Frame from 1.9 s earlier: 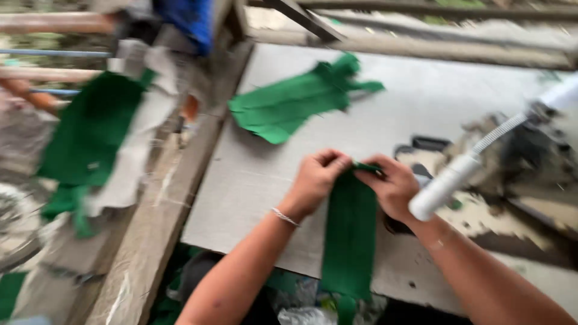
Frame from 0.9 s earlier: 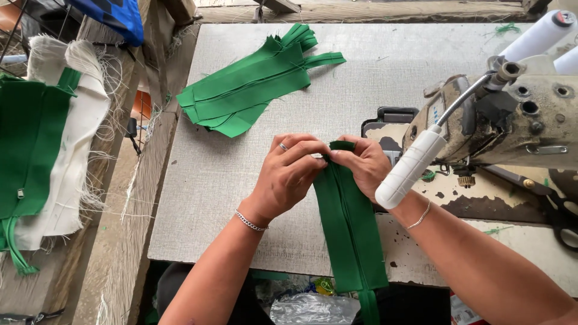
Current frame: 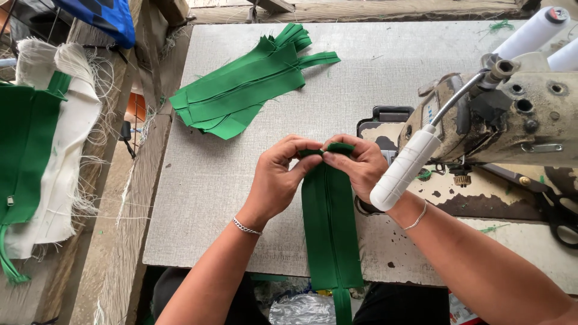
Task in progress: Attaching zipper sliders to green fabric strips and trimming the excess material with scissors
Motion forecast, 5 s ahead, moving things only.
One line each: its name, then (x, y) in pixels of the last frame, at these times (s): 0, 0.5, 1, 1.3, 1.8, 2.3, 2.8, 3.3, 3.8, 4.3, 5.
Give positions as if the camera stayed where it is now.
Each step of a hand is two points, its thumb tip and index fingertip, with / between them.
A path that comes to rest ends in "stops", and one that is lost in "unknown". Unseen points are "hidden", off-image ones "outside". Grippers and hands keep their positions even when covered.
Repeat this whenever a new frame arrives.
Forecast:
green fabric zipper strip: (331, 224) (322, 220) (280, 220) (280, 202) (316, 229) (321, 231) (325, 231) (332, 214) (328, 212) (331, 214) (326, 200)
left hand: (320, 158)/(321, 146) (321, 157)/(322, 147) (314, 163)/(316, 161) (326, 193)/(327, 190) (379, 218)/(369, 210) (381, 208)/(374, 202) (385, 212)/(382, 201) (398, 199)/(401, 187) (398, 193)/(402, 178) (398, 186)/(402, 177) (383, 215)/(393, 200)
right hand: (320, 153)/(322, 150) (323, 150)/(325, 147) (317, 165)/(318, 156) (328, 200)/(330, 200) (412, 200)/(421, 199) (396, 241)/(394, 223) (395, 242)/(393, 222) (403, 236)/(402, 218) (402, 236)/(402, 216) (405, 245)/(402, 215) (399, 241)/(400, 206)

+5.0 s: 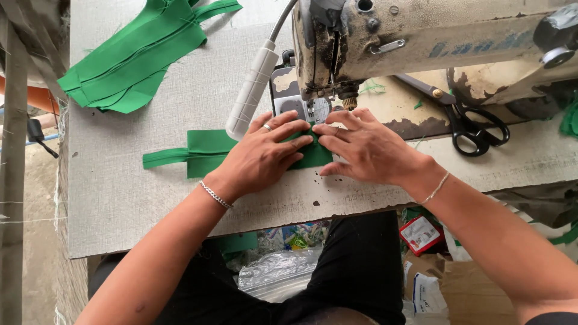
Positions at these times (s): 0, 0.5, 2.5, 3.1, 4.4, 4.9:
green fabric zipper strip: (244, 152) (245, 141) (243, 124) (246, 136) (238, 135) (240, 127)
left hand: (304, 155)/(311, 139) (301, 141)/(312, 127) (306, 135)/(306, 116) (303, 155)/(307, 134) (302, 159)/(305, 130) (299, 151)/(304, 124)
right hand: (317, 176)/(320, 144) (317, 160)/(309, 125) (497, 120)/(516, 102) (497, 115)/(515, 103) (302, 160)/(314, 119) (330, 132)/(333, 127)

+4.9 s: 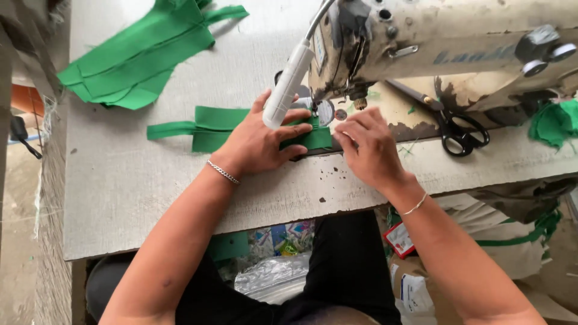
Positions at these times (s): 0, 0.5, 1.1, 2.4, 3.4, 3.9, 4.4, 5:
green fabric zipper strip: (247, 127) (248, 130) (245, 128) (244, 118) (243, 116) (240, 123) (240, 119) (255, 127)
left hand: (304, 151)/(309, 126) (320, 138)/(320, 122) (307, 119)/(311, 113) (315, 123)/(309, 110) (312, 123)/(316, 117) (314, 131)/(316, 118) (314, 124)/(315, 122) (319, 140)/(317, 136)
right hand: (333, 133)/(336, 129) (324, 119)/(327, 125) (320, 117)/(319, 116) (319, 117)/(321, 123) (317, 121)/(321, 122) (316, 123)/(321, 119) (320, 123)/(324, 125) (333, 141)/(326, 137)

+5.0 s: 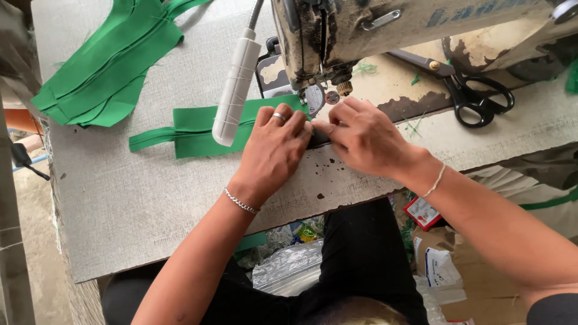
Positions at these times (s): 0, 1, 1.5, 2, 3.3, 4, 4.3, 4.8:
green fabric zipper strip: (237, 129) (228, 135) (236, 136) (227, 139) (235, 140) stops
left hand: (309, 134)/(307, 129) (309, 127)/(305, 129) (315, 138)/(306, 138) (312, 157)/(309, 132) (313, 125)/(305, 120) (310, 131)/(309, 132) (309, 151)/(310, 133) (313, 163)/(309, 136)
right hand: (325, 133)/(317, 128) (314, 121)/(322, 127) (315, 134)/(320, 134) (316, 138)/(308, 130) (320, 118)/(317, 123) (317, 135)/(319, 134) (319, 142)/(312, 134) (316, 149)/(315, 135)

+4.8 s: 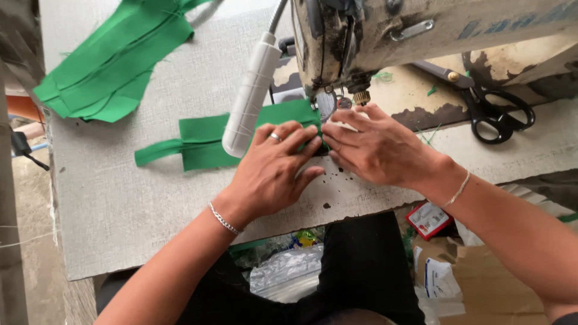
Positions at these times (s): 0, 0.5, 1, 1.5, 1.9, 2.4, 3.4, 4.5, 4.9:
green fabric zipper strip: (244, 135) (240, 117) (246, 117) (238, 109) (236, 100) (235, 95) (148, 229) (155, 209) (129, 230)
black scissors: (467, 86) (467, 86) (467, 86) (467, 86) (467, 86) (467, 86) (318, 265) (308, 215) (454, 159)
left hand: (323, 167)/(320, 138) (323, 154)/(323, 123) (319, 147)/(319, 118) (316, 146)/(315, 123) (316, 144)/(313, 113) (312, 135)/(309, 100) (248, 238)/(217, 193) (238, 249)/(226, 235) (207, 256)/(206, 229)
right hand: (327, 152)/(326, 137) (325, 141)/(324, 123) (324, 138)/(319, 114) (326, 137)/(327, 122) (511, 84)/(544, 60) (513, 110)/(554, 83) (353, 306)/(339, 249) (346, 243)/(327, 204) (465, 191)/(468, 152)

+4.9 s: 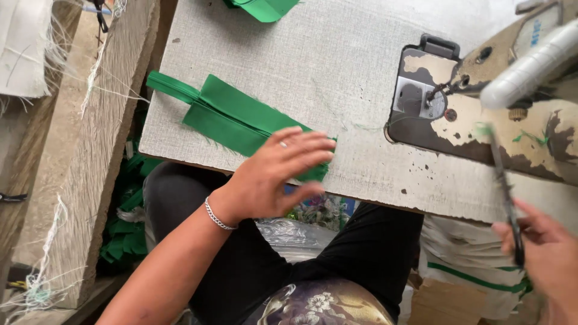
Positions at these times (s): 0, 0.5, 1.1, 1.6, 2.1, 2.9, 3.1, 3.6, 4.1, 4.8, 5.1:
green fabric zipper strip: (253, 128) (276, 155) (286, 157) (289, 130) (293, 126) (316, 108) (331, 108) (338, 99) (342, 99) (343, 86) (348, 70)
black scissors: (506, 197) (567, 179) (567, 179) (567, 179) hidden hidden hidden hidden hidden hidden hidden
left hand: (318, 184)/(327, 159) (338, 218)/(352, 163) (219, 185)/(210, 136) (151, 213)/(114, 189) (180, 232)/(182, 227) outside outside outside outside (175, 134)/(164, 116) (262, 86)/(261, 78)
right hand: (497, 226)/(511, 197) (368, 219)/(389, 174) (338, 217)/(346, 170) (342, 166)/(353, 112) (262, 188)/(241, 143) (237, 163)/(218, 150) (240, 161)/(226, 156) (237, 146)/(232, 139) (235, 147)/(234, 144) (252, 120)/(254, 123) (272, 90)/(267, 89)

